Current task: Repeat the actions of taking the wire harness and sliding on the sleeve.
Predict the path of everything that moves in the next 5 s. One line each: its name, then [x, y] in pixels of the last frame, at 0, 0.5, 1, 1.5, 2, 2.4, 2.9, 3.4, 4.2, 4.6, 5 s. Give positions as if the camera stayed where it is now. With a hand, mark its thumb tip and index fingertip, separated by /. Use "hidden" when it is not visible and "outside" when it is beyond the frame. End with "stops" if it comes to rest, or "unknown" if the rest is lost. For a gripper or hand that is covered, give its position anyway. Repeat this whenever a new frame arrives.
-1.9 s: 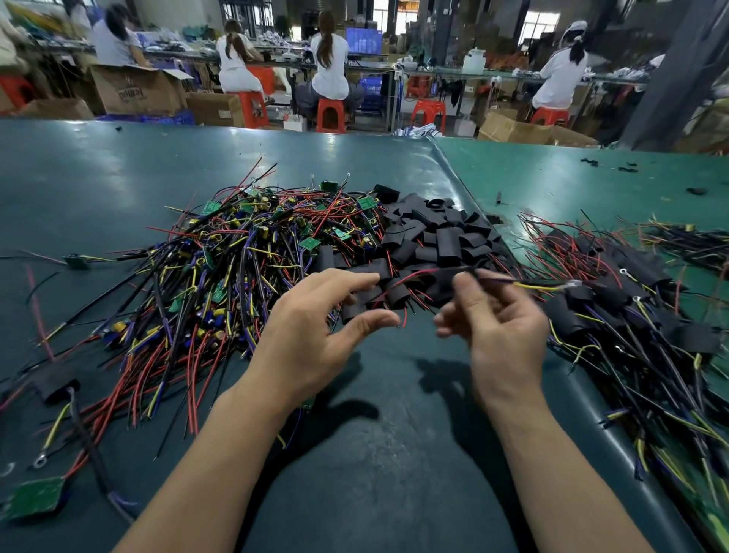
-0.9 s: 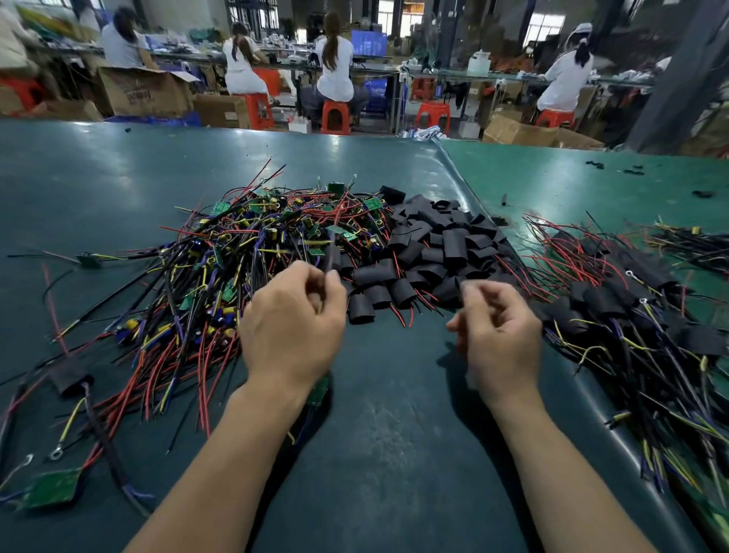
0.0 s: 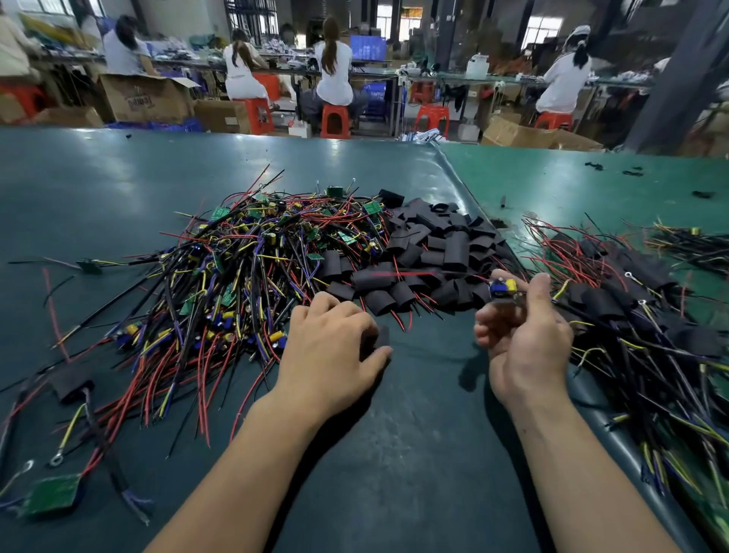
wire harness with small circuit board: [505, 292] [489, 301] [482, 298] [479, 300] [479, 300] [500, 296] [493, 300] [458, 307] [414, 309] [409, 309] [404, 318]
black rubber sleeve: [377, 337] [380, 357] [385, 351] [389, 362] [389, 366] [366, 327] [371, 312] [376, 321] [385, 320] [385, 317] [384, 323]
left hand: [396, 344]/[377, 330] [383, 360]/[392, 361] [391, 354]/[385, 322] [411, 366]/[400, 335] [411, 366]/[405, 342] [388, 326]/[384, 306] [383, 313]/[384, 283] [390, 329]/[387, 295] [400, 330]/[398, 297] [396, 325]/[395, 296] [401, 333]/[399, 303]
right hand: [542, 272]/[492, 271] [487, 276]/[484, 278] [474, 281]/[473, 286] [475, 278]/[470, 290] [477, 277]/[467, 289] [496, 274]/[488, 284] [485, 280]/[487, 287] [459, 279]/[444, 294] [429, 308]/[415, 299] [421, 317]/[420, 308] [414, 326]/[407, 316]

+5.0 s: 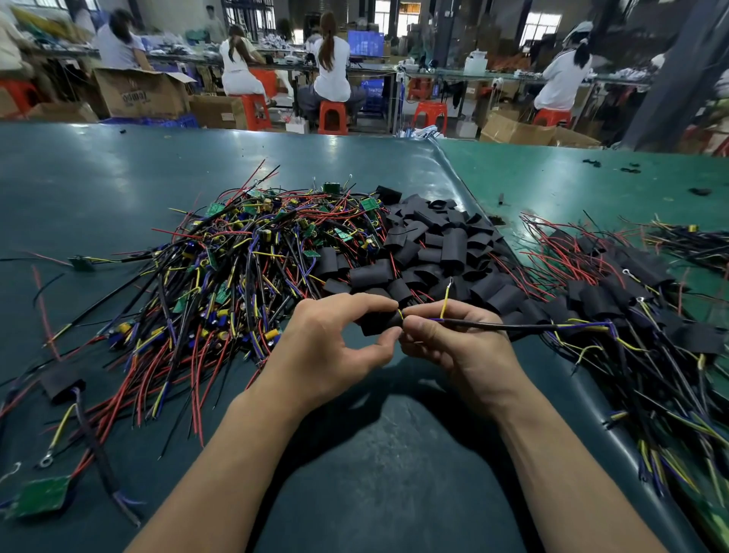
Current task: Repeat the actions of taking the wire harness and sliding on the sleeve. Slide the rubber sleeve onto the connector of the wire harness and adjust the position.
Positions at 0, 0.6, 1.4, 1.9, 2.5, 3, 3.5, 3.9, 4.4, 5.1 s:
wire harness with small circuit board: [401, 316] [415, 306] [409, 312] [594, 303] stops
black rubber sleeve: [380, 320] [407, 307] [405, 314] [594, 303] stops
wire harness with small circuit board: hidden hidden hidden hidden [253, 279] [305, 207] [496, 312] [499, 311] [503, 279] [499, 277]
black rubber sleeve: hidden hidden hidden hidden hidden [375, 297] [375, 297] [383, 321] [437, 361] [416, 387]
left hand: [397, 330]/[396, 300] [394, 328]/[383, 306] [383, 321]/[383, 302] [352, 298]/[344, 286] [261, 289]/[236, 267] [338, 268]/[325, 274] [390, 327]/[379, 300] [402, 332]/[392, 314] [458, 379]/[459, 344] [436, 394]/[433, 377]
right hand: [410, 323]/[403, 313] [432, 301]/[434, 297] [415, 313]/[406, 313] [523, 289]/[526, 290] [483, 293]/[476, 294] [437, 301]/[450, 276] [479, 289]/[496, 259] [475, 288]/[493, 260] [565, 272]/[498, 249] [561, 257]/[482, 265]

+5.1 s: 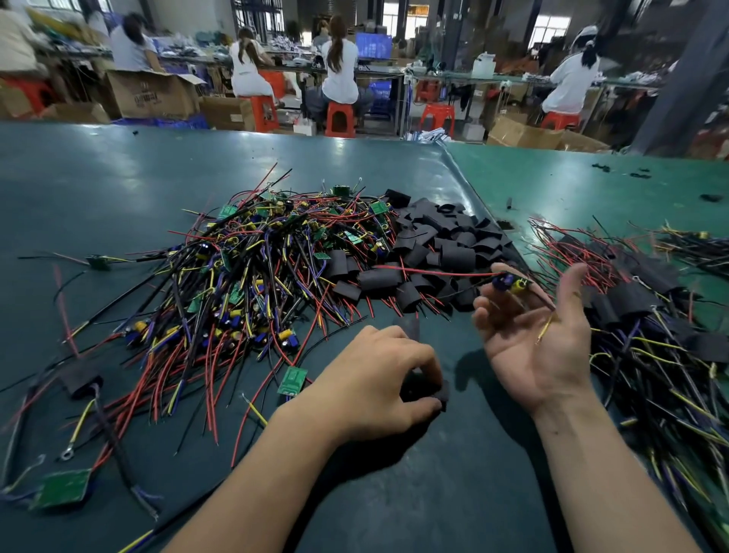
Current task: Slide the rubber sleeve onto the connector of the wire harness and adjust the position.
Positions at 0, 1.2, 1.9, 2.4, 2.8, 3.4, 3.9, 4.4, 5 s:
wire harness with small circuit board: [509, 283] [512, 295] [504, 297] [493, 304] [495, 306] [458, 300] [415, 325] stops
black rubber sleeve: [426, 390] [384, 353] [372, 328] [372, 324] [370, 320] [374, 326] [392, 329] [396, 333] [398, 325]
left hand: [445, 398]/[442, 381] [408, 354]/[400, 330] [393, 333]/[385, 298] [392, 329]/[383, 296] [387, 325]/[381, 293] [392, 334]/[384, 296] [404, 342]/[397, 303] [402, 350]/[403, 311] [402, 339]/[398, 305]
right hand: [572, 264]/[492, 271] [488, 291]/[490, 280] [475, 293]/[480, 283] [461, 304]/[470, 294] [461, 306]/[475, 297] [447, 304]/[440, 285] [423, 316]/[417, 310] [427, 308]/[425, 314] [426, 329]/[429, 317]

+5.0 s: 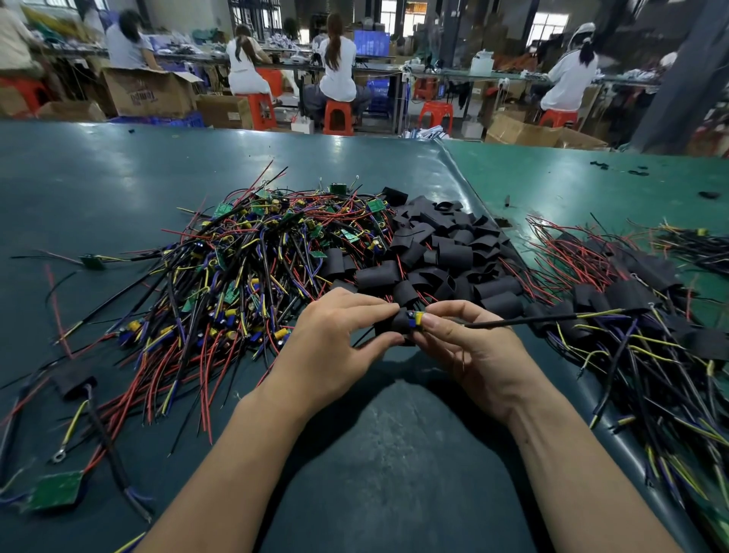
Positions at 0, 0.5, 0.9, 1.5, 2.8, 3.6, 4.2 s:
wire harness with small circuit board: [416, 320] [409, 328] [413, 326] [412, 323] [406, 298] [415, 290] [416, 292]
black rubber sleeve: [394, 323] [389, 328] [389, 326] [393, 325] [384, 292] [395, 282] [401, 287]
left hand: [399, 337]/[394, 303] [388, 341]/[392, 309] [392, 338]/[398, 311] [398, 338]/[404, 307] [387, 300]/[381, 273] [411, 300]/[386, 262] [435, 314]/[395, 258]
right hand: [422, 327]/[425, 315] [415, 335]/[422, 327] [422, 333]/[425, 323] [420, 327]/[417, 315] [421, 311]/[424, 300] [417, 304]/[424, 290] [421, 301]/[427, 293]

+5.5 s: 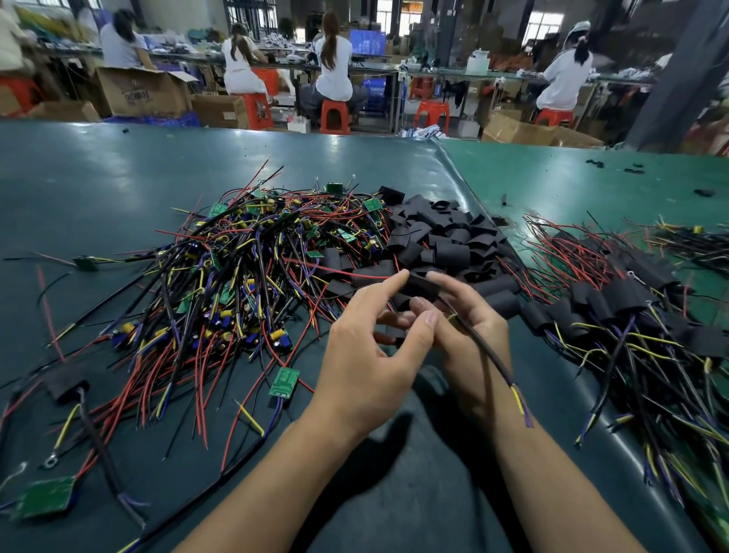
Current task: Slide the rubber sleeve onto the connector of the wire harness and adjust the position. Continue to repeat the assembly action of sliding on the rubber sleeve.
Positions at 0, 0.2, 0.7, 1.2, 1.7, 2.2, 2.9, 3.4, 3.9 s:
wire harness with small circuit board: [424, 288] [477, 276] hidden hidden hidden hidden hidden hidden hidden
black rubber sleeve: [421, 287] [475, 274] hidden hidden hidden hidden hidden hidden hidden
wire harness with small circuit board: hidden hidden hidden hidden hidden hidden [245, 279] [223, 274] [436, 318]
left hand: [432, 316]/[410, 268] [421, 310]/[418, 285] [402, 311]/[400, 308] [320, 295]/[303, 283] [314, 303]/[298, 284] [302, 283]/[304, 277] [249, 286]/[229, 274] [234, 260]/[208, 255] [419, 317]/[444, 301]
right hand: [415, 303]/[421, 281] [488, 272]/[477, 288] [570, 280]/[536, 279] [503, 287]/[484, 291] [499, 297]/[489, 290] [434, 313]/[418, 317] [440, 311]/[422, 314] [442, 311]/[424, 312] [437, 284]/[418, 325]

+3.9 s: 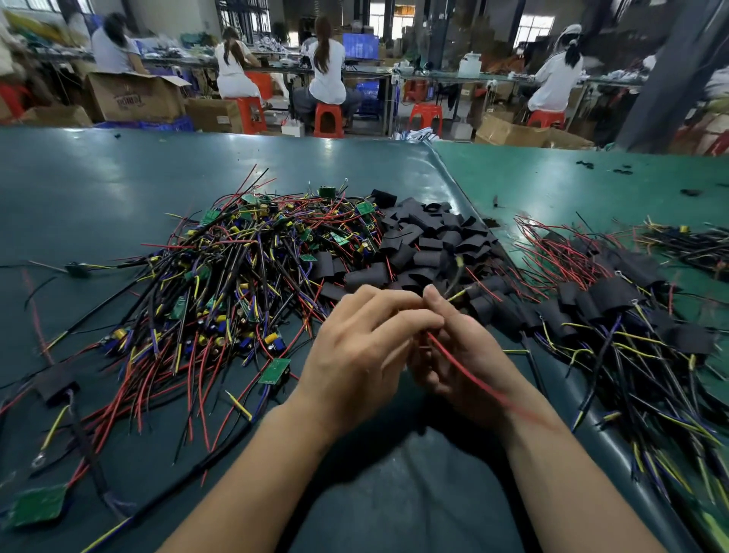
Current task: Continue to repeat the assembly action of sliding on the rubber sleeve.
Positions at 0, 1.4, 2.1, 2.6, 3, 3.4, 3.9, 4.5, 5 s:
wire harness with small circuit board: [426, 319] [469, 289] [480, 290] [495, 288] [493, 293] [494, 307] [491, 296] [431, 307] [406, 315]
black rubber sleeve: [366, 278] [363, 289] [369, 318] [379, 338] [385, 341] [386, 343] [373, 335] [369, 317] [376, 324]
left hand: [409, 318]/[433, 302] [355, 295]/[371, 283] [374, 337]/[371, 292] [388, 352]/[381, 300] [393, 357]/[384, 301] [395, 359]/[385, 303] [388, 348]/[379, 298] [377, 331]/[375, 290] [381, 338]/[387, 299]
right hand: [426, 285]/[408, 327] [469, 278]/[468, 283] [453, 285]/[458, 278] [483, 283]/[482, 278] [469, 287]/[476, 284] [458, 297]/[474, 292] [453, 288]/[470, 284] [433, 296]/[424, 297] [418, 313]/[418, 308]

